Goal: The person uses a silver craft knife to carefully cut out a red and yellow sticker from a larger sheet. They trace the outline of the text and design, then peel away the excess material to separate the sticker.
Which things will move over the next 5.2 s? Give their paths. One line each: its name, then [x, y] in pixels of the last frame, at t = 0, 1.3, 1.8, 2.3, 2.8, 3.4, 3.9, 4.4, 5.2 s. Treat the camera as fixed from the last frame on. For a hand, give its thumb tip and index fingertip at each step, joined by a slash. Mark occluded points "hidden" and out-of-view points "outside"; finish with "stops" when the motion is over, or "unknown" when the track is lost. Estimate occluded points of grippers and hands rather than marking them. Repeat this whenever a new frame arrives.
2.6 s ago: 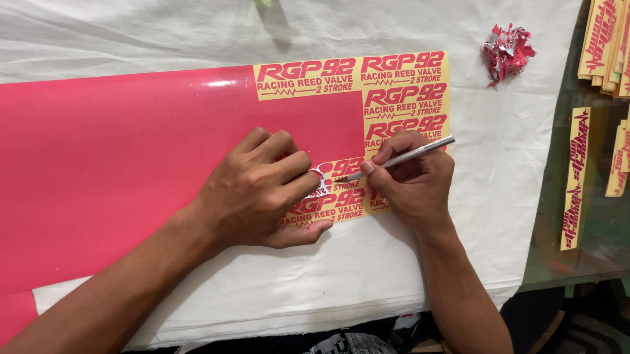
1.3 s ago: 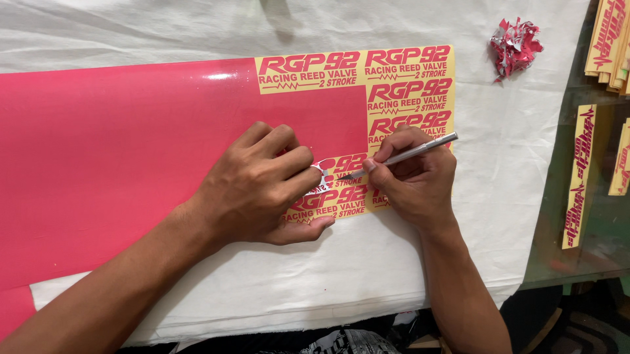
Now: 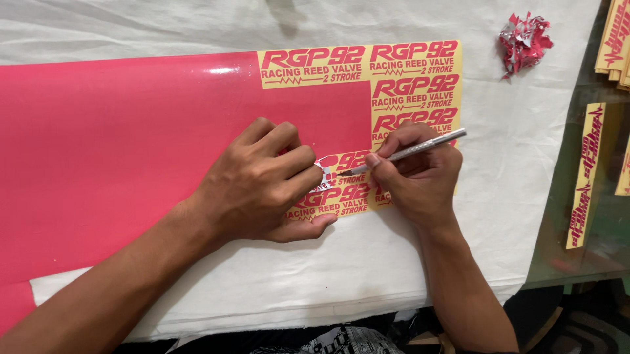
silver craft knife: [404, 153] [396, 160] [405, 150] [398, 155] [398, 156] [431, 131] [418, 151] [402, 153] [400, 151]
red and yellow sticker sheet: [192, 152] [191, 154] [194, 150] [190, 155] [189, 152] [184, 151] [162, 170] stops
excess vinyl strip: [323, 177] [321, 178] [322, 178] [320, 180] [318, 178] [314, 176] [302, 189] stops
left hand: [344, 217]/[297, 182] [343, 218]/[296, 184] [344, 216]/[296, 179] [341, 216]/[293, 180] [340, 214]/[291, 177] [310, 177]/[284, 175] [302, 235]/[276, 200] [307, 222]/[272, 195] [305, 219]/[270, 193]
right hand: [370, 152]/[388, 156] [359, 162]/[377, 162] [368, 153]/[387, 154] [363, 157]/[379, 158] [363, 160]/[379, 160] [402, 130]/[418, 129] [390, 151]/[406, 144] [377, 145]/[389, 150] [377, 146]/[387, 150]

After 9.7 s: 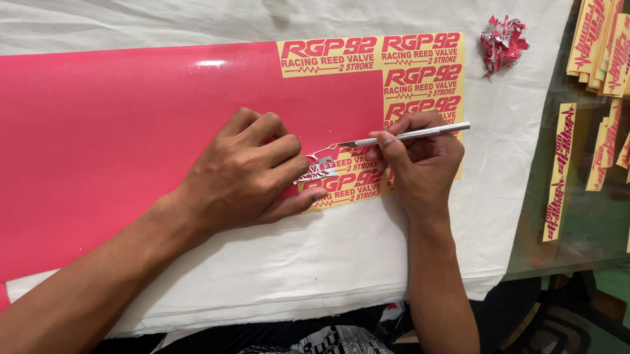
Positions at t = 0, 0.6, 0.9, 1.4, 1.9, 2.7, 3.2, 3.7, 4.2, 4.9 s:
silver craft knife: [406, 136] [403, 141] [403, 140] [405, 143] [403, 149] [395, 149] [396, 142] [400, 145] [409, 151] [454, 132]
red and yellow sticker sheet: [194, 142] [192, 144] [192, 143] [188, 143] [192, 144] [191, 143] [192, 141] [191, 143] [188, 143] [142, 164]
excess vinyl strip: [317, 168] [315, 170] [314, 170] [311, 171] [309, 173] [303, 170] [300, 168] [303, 165] [307, 170] [306, 178]
left hand: [329, 191]/[287, 171] [324, 181]/[291, 167] [327, 185]/[284, 169] [325, 184]/[279, 171] [323, 182]/[277, 174] [320, 175]/[272, 174] [319, 171]/[269, 174] [316, 166]/[267, 174] [308, 161]/[256, 173] [301, 231]/[265, 200]
right hand: [382, 131]/[396, 135] [376, 136]/[391, 138] [378, 137]/[390, 139] [380, 138]/[395, 141] [377, 145]/[392, 147] [369, 146]/[383, 149] [370, 138]/[385, 143] [376, 141]/[389, 144] [383, 148]/[395, 149] [427, 126]/[439, 131]

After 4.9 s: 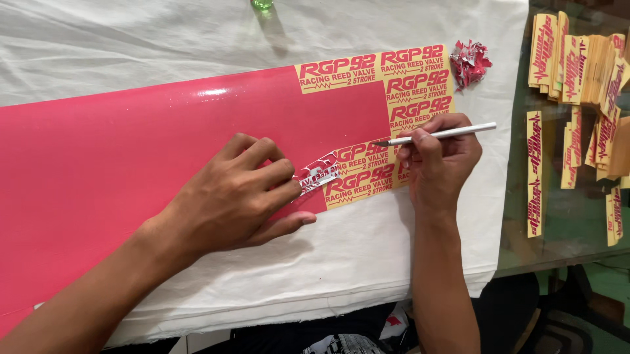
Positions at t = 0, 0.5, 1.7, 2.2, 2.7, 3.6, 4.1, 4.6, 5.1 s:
silver craft knife: [436, 135] [400, 152] [399, 155] [396, 155] [390, 146] [389, 154] [378, 159] [387, 155] [389, 154]
red and yellow sticker sheet: [182, 167] [192, 163] [195, 159] [196, 157] [192, 158] [191, 158] [192, 156] [188, 156] [186, 156]
excess vinyl strip: [318, 174] [312, 175] [307, 177] [310, 173] [304, 175] stops
left hand: [316, 218]/[284, 194] [309, 203]/[278, 187] [306, 199]/[272, 187] [299, 183]/[272, 184] [300, 188]/[267, 186] [300, 188]/[266, 186] [298, 183]/[264, 183] [290, 170]/[255, 183] [290, 169]/[249, 184]
right hand: [413, 131]/[424, 135] [378, 150]/[389, 152] [377, 152]/[388, 154] [375, 153]/[386, 154] [370, 144]/[380, 146] [369, 153]/[380, 154] [352, 158]/[364, 159] [364, 153]/[377, 155] [366, 153]/[378, 155]

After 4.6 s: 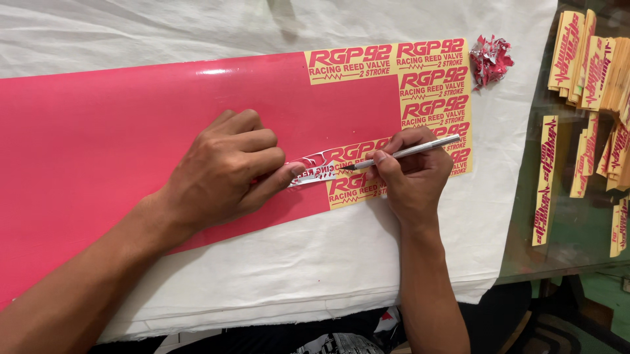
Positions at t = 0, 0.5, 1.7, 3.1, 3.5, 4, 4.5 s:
excess vinyl strip: [312, 169] [309, 171] [293, 171] [287, 167] stops
left hand: [299, 165]/[259, 177] [299, 164]/[253, 178] [276, 138]/[240, 166] [256, 126]/[229, 162] [248, 125]/[230, 166] [266, 141]/[233, 165] [262, 140]/[231, 164]
right hand: [377, 150]/[391, 153] [378, 149]/[392, 152] [370, 151]/[384, 152] [365, 151]/[376, 152] [372, 148]/[383, 149] [368, 152]/[377, 153] [368, 149]/[378, 151]

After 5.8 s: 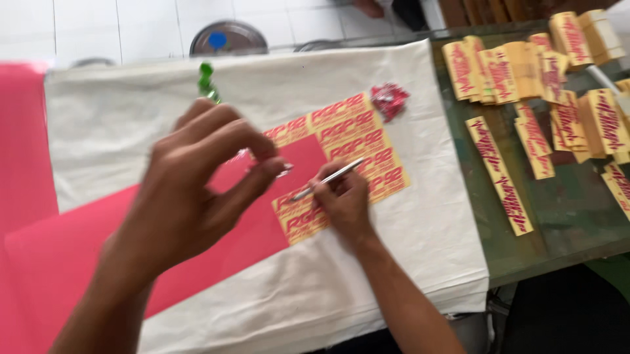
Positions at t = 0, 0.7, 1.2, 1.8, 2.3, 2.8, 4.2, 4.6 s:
silver craft knife: [327, 180] [209, 270] [216, 256] [286, 199] [481, 120] [458, 111] [481, 122] [492, 120]
red and yellow sticker sheet: [182, 231] [182, 231] [182, 231] [182, 231] [182, 231] [178, 167] [236, 172] [236, 172]
excess vinyl strip: [266, 162] [312, 115] [451, 65] stops
small green bottle: [208, 86] [208, 86] [208, 86] [208, 86] [208, 86] [208, 86] outside outside
left hand: [284, 162]/[267, 164] [297, 113]/[297, 118] [303, 124]/[295, 92] [399, 41]/[394, 38] [296, 178]/[304, 141] [374, 227]/[358, 142] outside [352, 5]/outside
right hand: [310, 181]/[318, 180] [183, 296]/[192, 288] [188, 293]/[214, 293] [269, 198]/[277, 198] [465, 117]/[474, 107] [442, 106]/[447, 103] [467, 115]/[471, 116] [476, 112]/[480, 116]

